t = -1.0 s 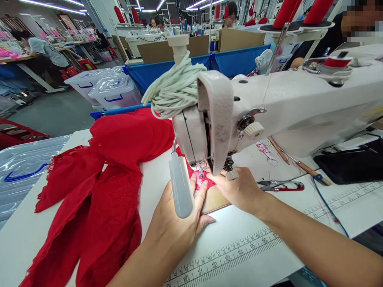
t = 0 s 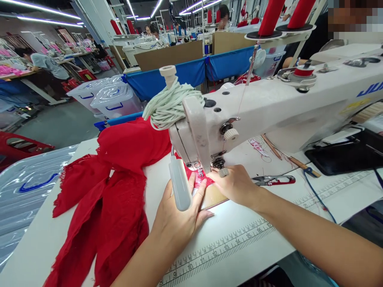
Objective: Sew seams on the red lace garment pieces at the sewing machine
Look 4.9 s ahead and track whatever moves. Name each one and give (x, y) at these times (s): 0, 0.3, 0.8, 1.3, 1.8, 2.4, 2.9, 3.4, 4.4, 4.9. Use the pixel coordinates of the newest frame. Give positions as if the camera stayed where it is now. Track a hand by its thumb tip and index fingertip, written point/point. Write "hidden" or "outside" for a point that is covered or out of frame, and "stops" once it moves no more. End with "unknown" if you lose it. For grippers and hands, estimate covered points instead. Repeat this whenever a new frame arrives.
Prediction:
left hand: (210, 212)/(203, 182) (213, 215)/(204, 181) (213, 212)/(205, 181) (213, 212)/(205, 181) (212, 209)/(207, 180) (211, 208)/(205, 179) (209, 209)/(203, 180) (208, 211)/(203, 182) (199, 180)/(203, 180) (199, 175)/(202, 180)
right hand: (217, 178)/(215, 184) (216, 179)/(215, 184) (216, 179)/(214, 184) (216, 179)/(215, 184) (215, 178)/(213, 184) (216, 176)/(214, 179) (217, 164)/(212, 170) (217, 165)/(212, 171) (208, 175)/(205, 178) (216, 172)/(216, 174)

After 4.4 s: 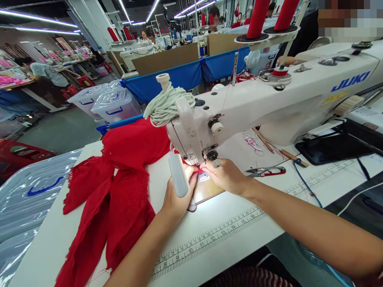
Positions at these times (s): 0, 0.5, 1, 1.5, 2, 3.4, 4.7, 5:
left hand: (196, 174)/(200, 174) (197, 169)/(200, 174) (200, 176)/(202, 175) (199, 178)/(203, 178) (204, 185)/(203, 188) (210, 198)/(205, 178) (213, 201)/(204, 178) (213, 200)/(203, 178)
right hand: (205, 169)/(202, 173) (212, 166)/(212, 169) (210, 168)/(213, 177) (214, 170)/(215, 180) (214, 171)/(217, 180) (213, 174)/(215, 181) stops

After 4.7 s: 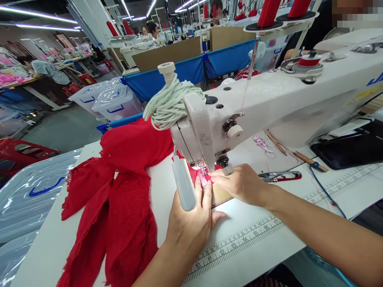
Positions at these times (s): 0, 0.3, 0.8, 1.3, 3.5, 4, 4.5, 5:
left hand: (221, 210)/(211, 183) (222, 209)/(210, 183) (221, 207)/(213, 181) (205, 183)/(208, 183) unknown
right hand: (223, 179)/(224, 188) (221, 180)/(223, 187) (219, 180)/(222, 185) (219, 168)/(220, 176) (208, 175)/(206, 173) unknown

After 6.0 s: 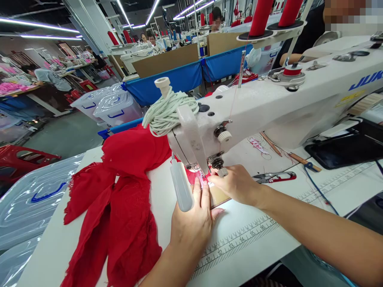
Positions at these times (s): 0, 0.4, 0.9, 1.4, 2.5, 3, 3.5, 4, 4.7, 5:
red lace fabric piece: (197, 177) (197, 176) (197, 176) (197, 176) (197, 174) (196, 174) (186, 175) (175, 177) (181, 231) (183, 245)
right hand: (218, 180)/(220, 186) (215, 181)/(217, 185) (221, 182)/(217, 187) (221, 184)/(220, 190) (222, 182)/(218, 186) (221, 182)/(220, 186) (220, 178)/(216, 184) (219, 173)/(213, 178) (222, 203)/(218, 211) (267, 190)/(260, 185)

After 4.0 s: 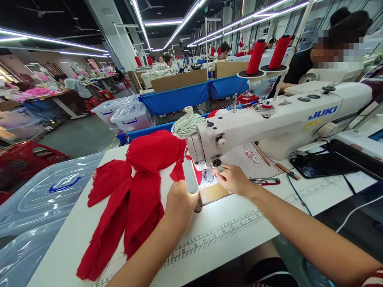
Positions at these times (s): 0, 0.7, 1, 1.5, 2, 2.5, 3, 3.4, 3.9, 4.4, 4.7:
red lace fabric piece: (184, 171) (187, 209) (188, 218) (197, 219) (199, 219) (198, 220) (204, 213) (207, 223) (202, 223) (203, 218) (203, 218)
red-handled thread snips: (265, 182) (265, 182) (265, 182) (261, 180) (245, 187) (223, 204) (241, 201) (238, 199) (234, 193) (237, 190) (236, 190)
left hand: (193, 192)/(196, 200) (206, 227)/(204, 219) (201, 211)/(206, 214) (211, 206)/(211, 214) (213, 204)/(214, 208) (213, 207)/(214, 211) (220, 231)/(218, 239) (202, 214)/(204, 210) (195, 197)/(199, 208) (208, 201)/(204, 192) (209, 200)/(209, 196)
right hand: (218, 173)/(213, 177) (219, 194)/(216, 200) (254, 188)/(250, 183) (259, 182)/(257, 182) (248, 187)/(243, 192) (222, 204)/(219, 211) (229, 201)/(228, 202) (223, 205)/(223, 201) (218, 195)/(220, 197) (221, 189)/(225, 198) (221, 188)/(225, 198)

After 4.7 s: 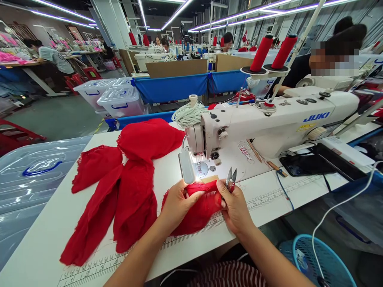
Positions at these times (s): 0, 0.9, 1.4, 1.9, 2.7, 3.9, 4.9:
red lace fabric piece: (196, 207) (193, 211) (194, 211) (195, 208) (201, 204) (207, 230) (213, 217)
red-handled thread snips: (230, 183) (207, 200) (201, 195) (220, 182) hidden (241, 230) (211, 240)
left hand: (204, 191)/(203, 188) (199, 190)/(197, 196) (197, 192)/(200, 194) (198, 189)/(196, 195) (200, 207)/(197, 193) (217, 221)/(213, 219) (210, 194)/(213, 193)
right hand: (217, 180)/(218, 190) (210, 199)/(211, 194) (211, 195)/(211, 195) (218, 182)/(219, 188) unknown

